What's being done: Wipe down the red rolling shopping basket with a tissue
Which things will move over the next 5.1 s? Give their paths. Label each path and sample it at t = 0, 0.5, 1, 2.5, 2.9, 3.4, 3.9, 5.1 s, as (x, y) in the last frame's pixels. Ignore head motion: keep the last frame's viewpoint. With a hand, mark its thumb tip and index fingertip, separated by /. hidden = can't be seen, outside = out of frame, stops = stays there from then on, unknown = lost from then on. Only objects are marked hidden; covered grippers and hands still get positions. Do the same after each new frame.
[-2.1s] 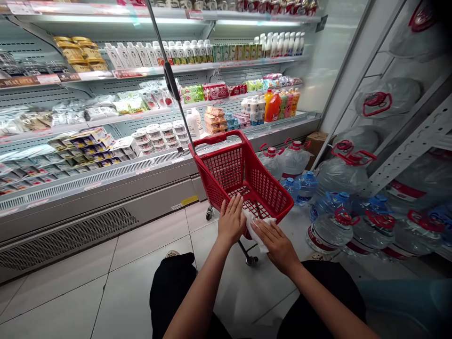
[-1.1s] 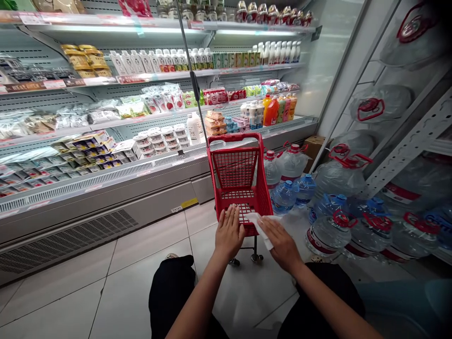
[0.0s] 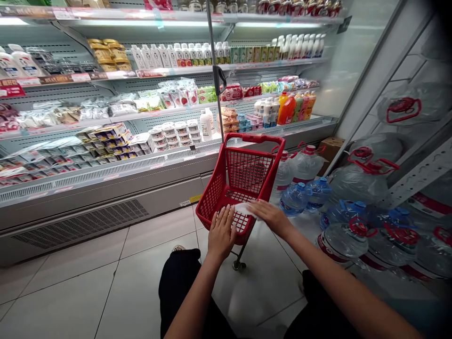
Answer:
white tissue: (244, 209) (229, 219) (236, 206) (259, 196) (269, 184) (264, 180) (263, 192) (265, 187)
left hand: (233, 226)/(234, 208) (226, 220)/(220, 203) (229, 219)/(226, 202) (248, 219)/(247, 200) (246, 219)/(244, 201) (229, 222)/(228, 203) (234, 234)/(235, 210) (249, 237)/(244, 215)
right hand: (261, 214)/(246, 207) (238, 226)/(224, 219) (249, 215)/(236, 204) (275, 202)/(261, 193) (281, 193)/(267, 183) (275, 190)/(262, 180) (275, 201)/(260, 192) (273, 192)/(258, 182)

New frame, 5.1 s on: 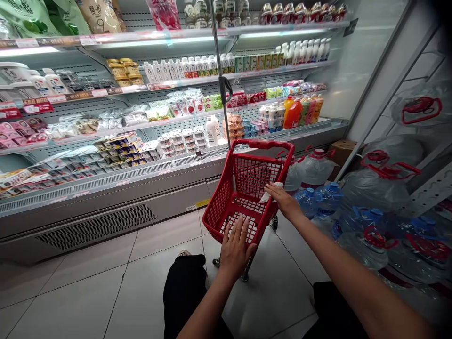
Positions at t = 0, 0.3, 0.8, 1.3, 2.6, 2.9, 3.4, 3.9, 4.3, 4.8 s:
red rolling shopping basket: (247, 195) (251, 191) (252, 191) (251, 188) (251, 193) (251, 192) (252, 190) (255, 189) (257, 189) (257, 193)
white tissue: (270, 192) (267, 210) (264, 203) (271, 230) (292, 231) (284, 238) (298, 231) (300, 218) (288, 209) (295, 211)
left hand: (254, 243)/(249, 221) (262, 240)/(257, 216) (242, 231)/(239, 206) (265, 241)/(262, 214) (258, 237)/(263, 215) (261, 237)/(268, 214) (255, 223)/(263, 202) (250, 213)/(265, 198) (253, 208)/(259, 191) (240, 213)/(249, 193)
right hand: (279, 197)/(263, 187) (271, 224)/(257, 212) (282, 209)/(266, 197) (278, 249)/(262, 229) (303, 248)/(288, 223) (293, 254)/(279, 231) (306, 250)/(298, 225) (309, 234)/(299, 210) (286, 220)/(279, 199) (296, 223)/(286, 203)

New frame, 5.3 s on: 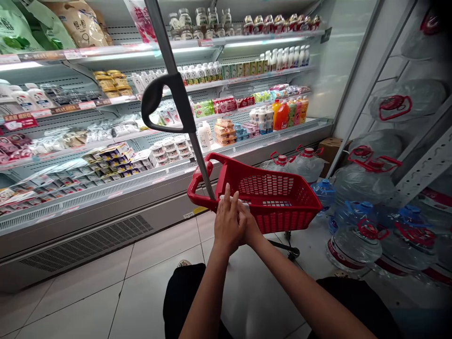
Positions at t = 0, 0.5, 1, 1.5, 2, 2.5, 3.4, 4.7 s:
red rolling shopping basket: (256, 194) (255, 196) (254, 194) (254, 193) (248, 195) (242, 193) (244, 193) (250, 195)
white tissue: (236, 202) (262, 212) (297, 214) (261, 212) (261, 215) (277, 223) (262, 226) (283, 232)
left hand: (238, 213)/(239, 192) (241, 218)/(243, 198) (240, 215)/(244, 198) (243, 218)/(246, 198) (250, 221)/(252, 202) (248, 222)/(252, 203) (246, 221)/(250, 205) (242, 232)/(244, 214)
right hand: (232, 218)/(226, 201) (265, 221)/(255, 203) (300, 224)/(288, 205) (268, 220)/(256, 203) (261, 220)/(251, 203) (282, 231)/(269, 211) (273, 236)/(258, 218) (297, 247)/(279, 230)

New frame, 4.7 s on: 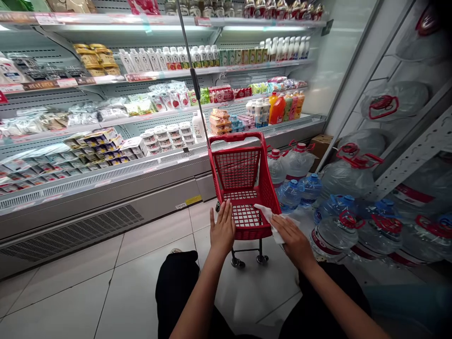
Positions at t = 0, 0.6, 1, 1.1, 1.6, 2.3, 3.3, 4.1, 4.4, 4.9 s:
red rolling shopping basket: (243, 186) (238, 188) (237, 188) (237, 188) (232, 187) (232, 188) (232, 189) (231, 190) stops
white tissue: (272, 221) (250, 213) (242, 233) (242, 229) (220, 218) (233, 203) (255, 188) (272, 176) (249, 191) (250, 192)
left hand: (234, 222)/(236, 204) (228, 230)/(228, 212) (234, 237)/(234, 220) (228, 236)/(230, 219) (225, 230)/(218, 213) (221, 224)/(218, 207) (250, 208)/(246, 192) (249, 209)/(246, 191) (245, 213)/(241, 196) (243, 220)/(238, 202)
right hand: (284, 235)/(269, 219) (272, 228)/(254, 217) (257, 240)/(239, 233) (258, 232)/(239, 226) (237, 225)/(222, 218) (249, 210)/(234, 201) (269, 198)/(256, 186) (286, 188)/(271, 175) (264, 199)/(250, 187) (263, 200)/(248, 189)

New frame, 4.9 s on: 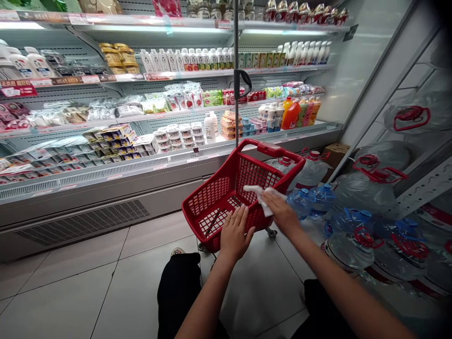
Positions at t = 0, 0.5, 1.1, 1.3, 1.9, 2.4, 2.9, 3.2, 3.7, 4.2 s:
red rolling shopping basket: (239, 194) (241, 194) (237, 192) (237, 190) (239, 190) (245, 189) (249, 188) (250, 185) (244, 188) (249, 188)
white tissue: (262, 198) (268, 191) (239, 210) (254, 193) (253, 204) (248, 231) (247, 223) (262, 228) (271, 220) (260, 234)
left hand: (252, 227)/(249, 207) (229, 231)/(226, 212) (235, 230)/(230, 210) (224, 228)/(222, 210) (227, 228)/(225, 210) (230, 226)/(227, 211) (233, 228)/(234, 216) (248, 233)/(250, 216) (242, 226)/(243, 210) (256, 237)/(252, 215)
right hand: (275, 207)/(260, 195) (279, 201)/(267, 187) (255, 217)/(240, 207) (264, 202)/(250, 191) (265, 216)/(250, 204) (259, 244)/(243, 228) (259, 235)/(243, 223) (268, 238)/(256, 218) (287, 240)/(274, 218) (262, 242)/(249, 228)

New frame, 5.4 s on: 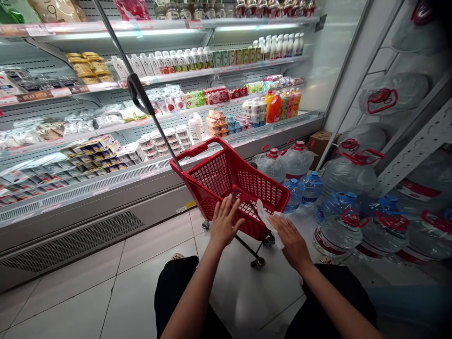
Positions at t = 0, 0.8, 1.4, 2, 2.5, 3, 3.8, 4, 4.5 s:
red rolling shopping basket: (232, 188) (239, 191) (247, 189) (249, 189) (252, 188) (248, 188) (240, 188) (240, 189) (232, 187)
white tissue: (268, 221) (286, 206) (262, 202) (252, 201) (232, 200) (282, 204) (282, 209) (255, 209) (276, 216)
left hand: (244, 220)/(242, 201) (230, 211)/(232, 192) (231, 203)/(234, 186) (222, 202)/(225, 186) (224, 206)/(227, 187) (226, 210)/(234, 191) (237, 214)/(242, 194) (238, 216)/(245, 196) (239, 212)/(236, 191)
right hand: (285, 238)/(270, 218) (293, 221)/(286, 201) (268, 214)/(260, 196) (262, 212)/(250, 195) (237, 210)/(227, 192) (282, 213)/(277, 194) (282, 219)/(276, 198) (257, 218)/(247, 198) (285, 230)/(273, 207)

